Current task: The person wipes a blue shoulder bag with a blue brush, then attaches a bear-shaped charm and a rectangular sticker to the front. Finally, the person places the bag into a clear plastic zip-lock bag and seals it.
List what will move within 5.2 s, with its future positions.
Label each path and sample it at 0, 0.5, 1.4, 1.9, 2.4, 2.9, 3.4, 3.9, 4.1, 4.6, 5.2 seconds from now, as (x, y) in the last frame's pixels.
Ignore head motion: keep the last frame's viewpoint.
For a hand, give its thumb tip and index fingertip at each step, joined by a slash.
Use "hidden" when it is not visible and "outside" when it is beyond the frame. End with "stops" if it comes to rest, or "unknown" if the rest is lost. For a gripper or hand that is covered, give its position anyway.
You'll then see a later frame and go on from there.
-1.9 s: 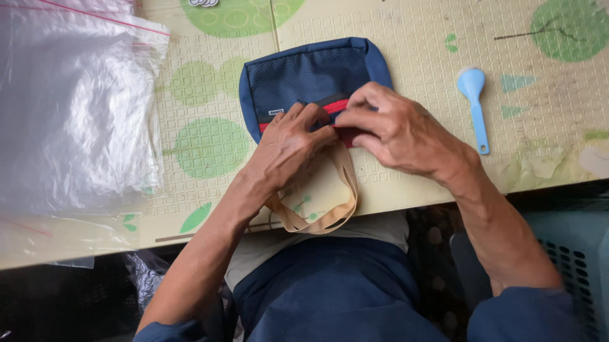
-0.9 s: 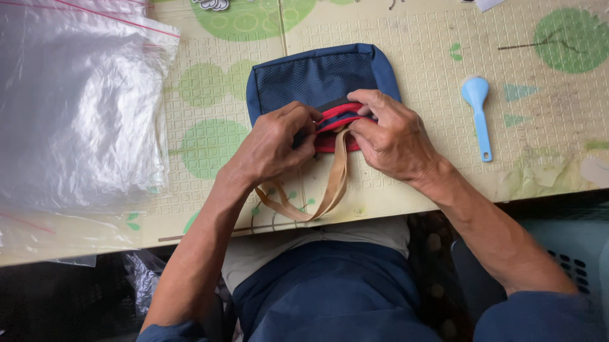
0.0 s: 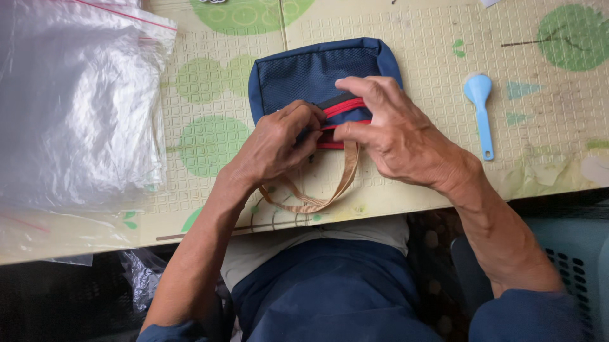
left hand: (311, 133)/(311, 132) (312, 137)/(309, 137) (306, 139)/(312, 134) (310, 130)/(301, 132) (306, 136)/(303, 137) (314, 147)/(309, 138) (287, 150)/(289, 142) (277, 139)/(282, 135) stops
right hand: (370, 128)/(337, 134) (347, 149)/(342, 160) (391, 105)/(378, 92) (370, 117)/(364, 75) (358, 112)/(368, 123) (368, 112)/(369, 120) (341, 136)/(347, 137) (365, 114)/(364, 119) (362, 117)/(366, 112) (369, 124)/(374, 113) (382, 110)/(382, 107)

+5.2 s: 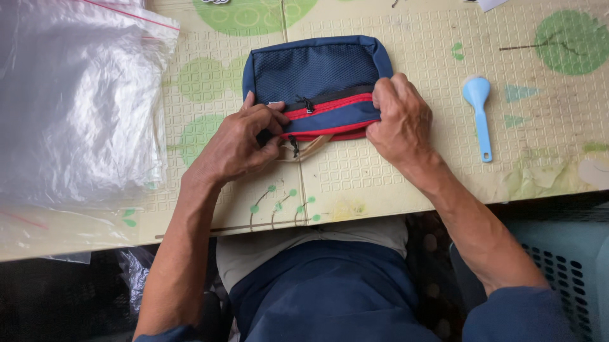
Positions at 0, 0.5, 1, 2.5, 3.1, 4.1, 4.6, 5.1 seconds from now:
left hand: (279, 142)/(282, 136) (285, 144)/(284, 138) (282, 143)/(283, 139) (282, 142)/(283, 137) (327, 135)/(330, 131) (322, 136)/(326, 131) (323, 140)/(324, 133) (325, 141)/(324, 132)
right hand: (382, 112)/(381, 108) (291, 150)/(309, 144) (345, 141)/(353, 141) (378, 122)/(375, 129) (376, 119)/(373, 126) (340, 137)/(360, 138) (352, 138)/(363, 139) (348, 137)/(346, 126)

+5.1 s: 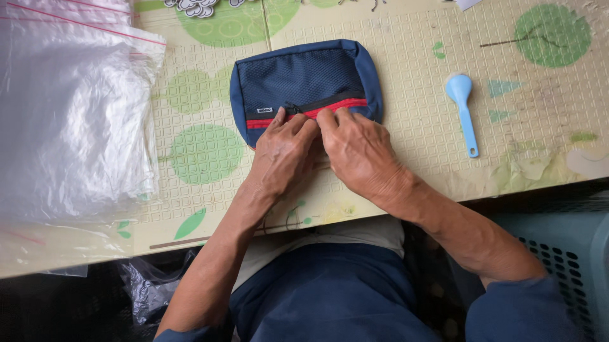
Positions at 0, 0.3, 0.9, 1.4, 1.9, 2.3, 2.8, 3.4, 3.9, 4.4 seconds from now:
left hand: (312, 145)/(310, 136) (320, 146)/(310, 137) (321, 147)/(313, 137) (310, 137)/(305, 133) (279, 124)/(274, 129) (268, 153)/(257, 141) (266, 153)/(259, 139) (279, 154)/(278, 116) (340, 137)/(331, 83) (339, 134)/(331, 81)
right hand: (333, 140)/(331, 129) (326, 149)/(337, 129) (344, 139)/(337, 126) (376, 127)/(372, 121) (343, 141)/(342, 135) (347, 133)/(351, 136) (347, 142)/(343, 115) (333, 140)/(330, 101) (344, 139)/(338, 97) outside

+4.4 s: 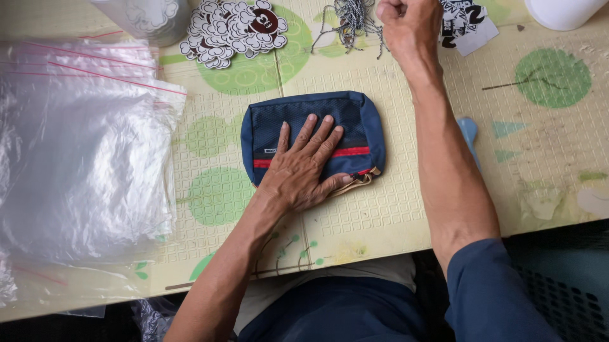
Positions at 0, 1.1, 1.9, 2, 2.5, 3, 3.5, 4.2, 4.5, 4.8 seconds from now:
black-and-white string: hidden hidden (316, 48) (318, 48) (299, 59) (292, 61) (297, 65) (294, 47) stops
left hand: (351, 179)/(341, 128) (309, 43)/(305, 51) (299, 50)/(280, 40) (301, 51)/(281, 42) (291, 43)/(271, 39) (283, 38)/(265, 38) (284, 39)/(264, 39) (282, 37)/(265, 38) (285, 44)/(268, 43) (284, 44)/(269, 42)
right hand: (387, 12)/(393, 22) outside (321, 25)/(313, 24) (325, 5)/(313, 15) (294, 51)/(297, 42) (290, 58)/(297, 55) (290, 53)/(288, 57) (294, 50)/(296, 54) (294, 54)/(295, 58) (291, 55)/(292, 55)

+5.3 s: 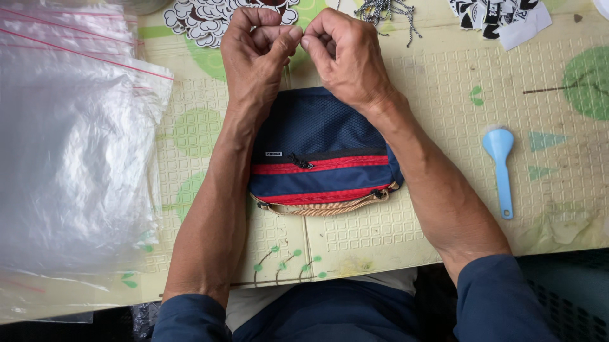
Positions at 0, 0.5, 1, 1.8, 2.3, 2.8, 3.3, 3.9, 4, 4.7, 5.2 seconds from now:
black-and-white string: (303, 35) (301, 33) (338, 97) (395, 194) (387, 195) (386, 198) (379, 190) (382, 189) (381, 189) (372, 198) (368, 195)
left hand: (297, 29)/(275, 24) (293, 25)/(272, 24) (326, 74)/(316, 56) (385, 202)/(390, 189) (371, 183)/(373, 170) (367, 177)/(362, 165) (367, 179)/(356, 155) (367, 186)/(361, 163) (365, 189)/(362, 164) (360, 187)/(359, 171) (360, 187)/(358, 171)
right hand: (305, 36)/(313, 46) (304, 29)/(309, 36) (375, 12)/(387, 40) (402, 194)/(401, 195) (389, 195)/(389, 200) (387, 193)/(386, 198) (383, 188)/(382, 195) (381, 183)/(380, 187) (379, 183)/(379, 187) (378, 195)/(377, 202) (372, 191)/(373, 200)

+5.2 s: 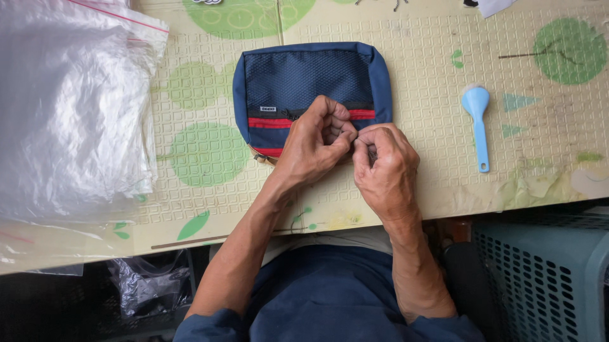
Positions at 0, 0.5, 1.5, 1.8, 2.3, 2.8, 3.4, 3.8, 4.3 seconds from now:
left hand: (349, 136)/(347, 120) (348, 137)/(343, 108) (347, 127)/(336, 103) (349, 129)/(336, 104) (345, 124)/(335, 104) (353, 129)/(346, 114) outside outside outside
right hand: (360, 138)/(362, 146) (360, 141)/(361, 146) (355, 133)/(361, 126) (355, 139)/(356, 129) (359, 133)/(354, 134) stops

